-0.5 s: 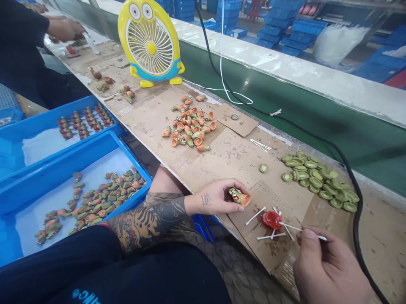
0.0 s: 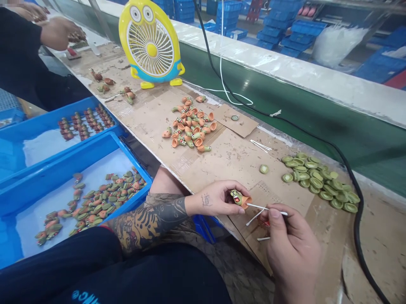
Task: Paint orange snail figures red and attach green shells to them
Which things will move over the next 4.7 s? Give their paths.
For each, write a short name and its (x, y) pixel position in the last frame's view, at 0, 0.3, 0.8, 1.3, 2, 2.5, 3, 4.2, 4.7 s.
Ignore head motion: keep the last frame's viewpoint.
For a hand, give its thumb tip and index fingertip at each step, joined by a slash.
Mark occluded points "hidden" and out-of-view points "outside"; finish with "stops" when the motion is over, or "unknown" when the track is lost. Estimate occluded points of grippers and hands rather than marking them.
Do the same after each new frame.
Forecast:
orange snail figure: (240, 199) (241, 200) (240, 203) (239, 201) (239, 199) (241, 199) (241, 196) (245, 229) (238, 253)
white cotton swab: (267, 209) (269, 207) (268, 211) (285, 224) (288, 228) (288, 228) (288, 228) hidden hidden
green snail shell: (287, 178) (287, 178) (287, 178) (287, 178) (300, 189) (308, 195) (347, 225) (257, 239) (250, 296)
left hand: (252, 216)/(249, 199) (251, 217)/(249, 200) (251, 219)/(247, 205) (251, 218)/(248, 202) (248, 214)/(244, 199) (250, 212)/(246, 198) (249, 212)/(245, 195) (255, 269)/(257, 230) outside/(255, 252)
right hand: (270, 209)/(267, 209) (272, 208)/(269, 208) (271, 211)/(269, 209) (298, 227)/(295, 225) (292, 186)/(294, 194) (305, 199)/(302, 188) (337, 225)/(335, 214) (256, 240)/(259, 230) (246, 269)/(256, 255)

